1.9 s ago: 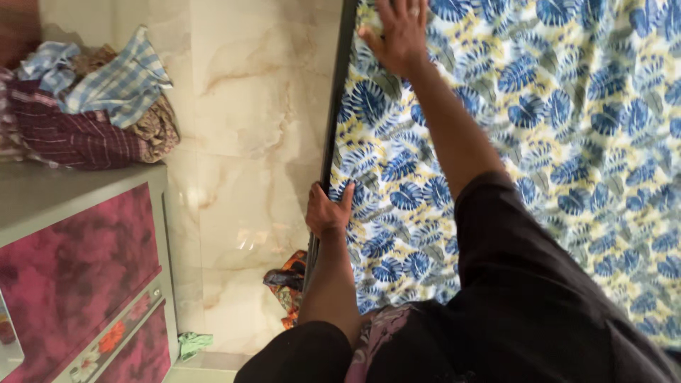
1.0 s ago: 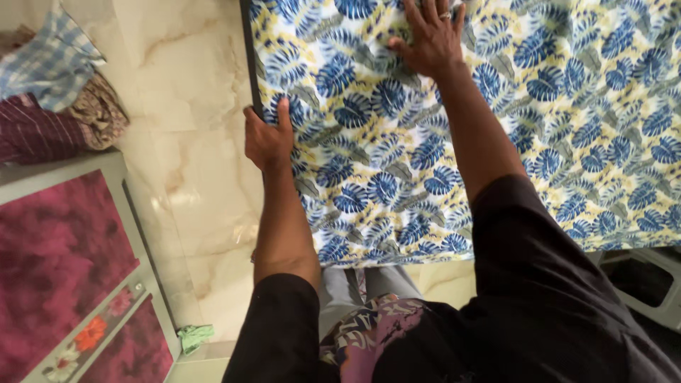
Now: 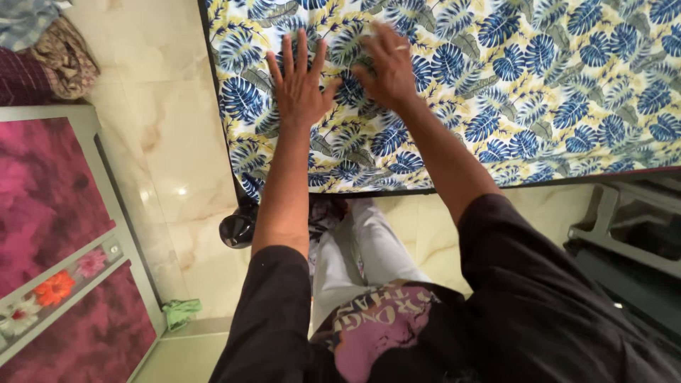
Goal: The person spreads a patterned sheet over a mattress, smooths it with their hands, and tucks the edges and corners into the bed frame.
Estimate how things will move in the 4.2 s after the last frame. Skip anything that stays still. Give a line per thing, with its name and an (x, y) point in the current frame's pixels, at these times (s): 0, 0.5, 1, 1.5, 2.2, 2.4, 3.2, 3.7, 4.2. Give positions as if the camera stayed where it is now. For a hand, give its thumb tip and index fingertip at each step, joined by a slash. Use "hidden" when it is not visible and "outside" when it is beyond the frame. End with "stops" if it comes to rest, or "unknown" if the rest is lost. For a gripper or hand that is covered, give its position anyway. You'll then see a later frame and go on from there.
blue leaf-patterned bedsheet: (436, 90) (435, 118) (446, 117) (472, 109) (505, 101) (536, 96) (582, 67) (591, 61) (651, 63)
left hand: (341, 83)/(321, 40) (317, 132)/(287, 107) (293, 159)/(263, 171) (297, 161)/(277, 163) (498, 172)/(479, 109) (494, 171)/(471, 108) (492, 173)/(462, 113) (498, 165)/(458, 128) (658, 42)/(642, 6)
right hand: (353, 69)/(358, 52) (461, 128)/(490, 107) (534, 139)/(541, 151) (537, 147)/(545, 159) (561, 120)/(575, 92) (647, 114)/(676, 91) (634, 71)/(661, 45) (663, 41)/(669, 9) outside

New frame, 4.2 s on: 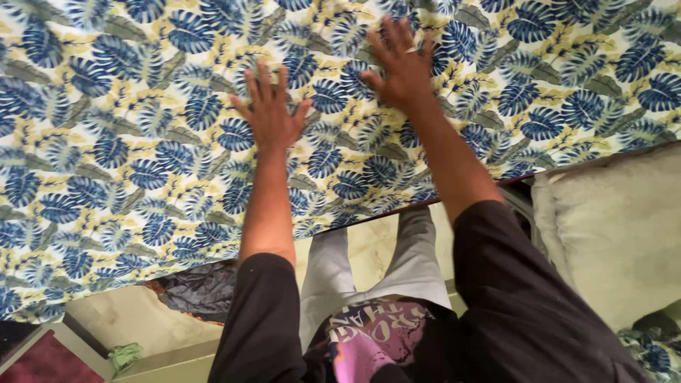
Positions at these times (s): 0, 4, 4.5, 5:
blue leaf-patterned bedsheet: (319, 117) (454, 70) (453, 80) (438, 83)
left hand: (311, 98)/(282, 64) (643, 125)/(670, 69) (605, 148)/(657, 99) (601, 158)/(634, 124)
right hand: (364, 73)/(372, 34) (677, 68)/outside unknown

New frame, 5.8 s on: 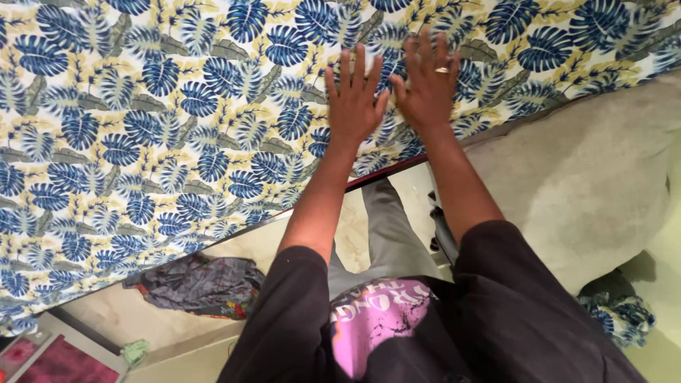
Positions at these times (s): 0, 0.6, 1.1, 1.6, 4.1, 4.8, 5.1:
blue leaf-patterned bedsheet: (255, 106) (251, 139) (217, 177) (239, 190) (308, 131) (231, 143) (200, 160)
left hand: (385, 89)/(376, 55) (265, 156)/(222, 148) (279, 144)/(249, 127) (216, 198)/(180, 191) (379, 58)/(375, 53) (196, 181)/(162, 190) (224, 138)/(200, 117)
right hand: (393, 76)/(410, 40) (459, 60)/(508, 35) (323, 126)/(323, 92) (392, 109)/(409, 84) (410, 51)/(423, 22) (407, 61)/(449, 33) (245, 125)/(248, 90)

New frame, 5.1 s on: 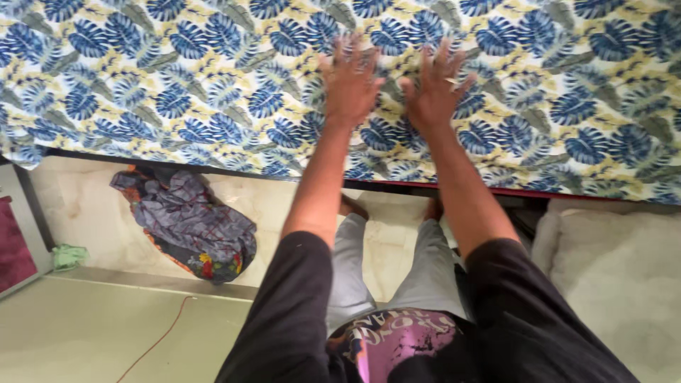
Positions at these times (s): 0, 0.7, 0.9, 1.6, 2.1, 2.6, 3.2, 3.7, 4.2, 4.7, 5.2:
blue leaf-patterned bedsheet: (340, 90) (286, 104) (283, 110) (269, 108) (250, 98) (187, 91) (199, 104) (190, 103) (185, 107) (134, 102) (95, 117)
left hand: (381, 83)/(375, 52) (214, 86)/(179, 73) (165, 89)/(132, 97) (198, 104)/(134, 110) (201, 105)/(132, 109) (209, 116)/(148, 114) (201, 122)/(139, 106) (194, 97)/(167, 66) (117, 114)/(89, 86) (77, 110)/(39, 74) (28, 125)/outside
right hand: (405, 84)/(428, 55) (376, 76)/(397, 50) (379, 75)/(398, 53) (375, 77)/(399, 48) (370, 81)/(402, 68) (167, 103)/(185, 72) (293, 125)/(321, 108) (191, 110)/(204, 85) (296, 120)/(323, 103) (122, 98)/(143, 70) (28, 115)/(57, 81)

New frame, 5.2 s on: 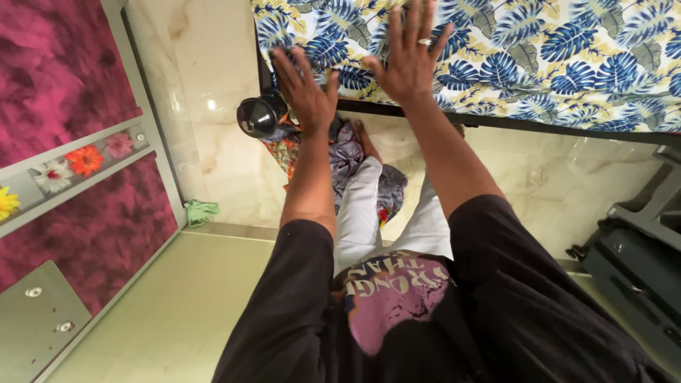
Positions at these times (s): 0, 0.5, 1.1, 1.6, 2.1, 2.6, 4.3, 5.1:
blue leaf-patterned bedsheet: (468, 59) (469, 64) (467, 60) (475, 57) (471, 61) (496, 72) (530, 51) (575, 58)
left hand: (336, 70)/(297, 48) (292, 72)/(297, 77) (303, 70)/(282, 68) (278, 25)/(282, 30) (320, 71)/(287, 68) (366, 80)/(316, 61) (629, 66)/(636, 20) (658, 95)/outside
right hand: (366, 57)/(397, 10) (343, 76)/(349, 33) (354, 124)/(343, 83) (353, 136)/(340, 86) (355, 129)/(341, 88) (453, 138)/(467, 95) outside unknown

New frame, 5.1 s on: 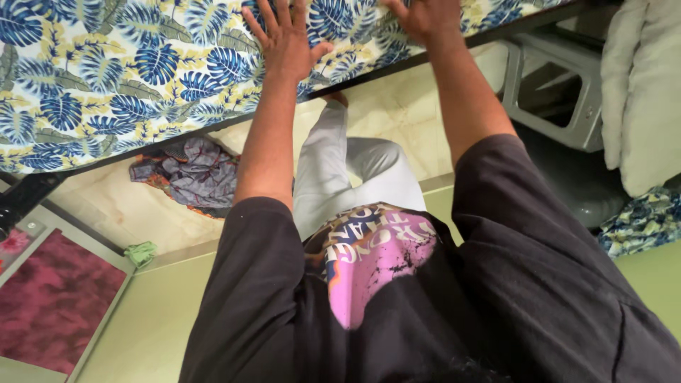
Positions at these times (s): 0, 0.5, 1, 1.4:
blue leaf-patterned bedsheet: (202, 64) (213, 50) (282, 32) (354, 12)
left hand: (331, 44)/outside (321, 42)/outside (438, 10)/outside (500, 21)/outside

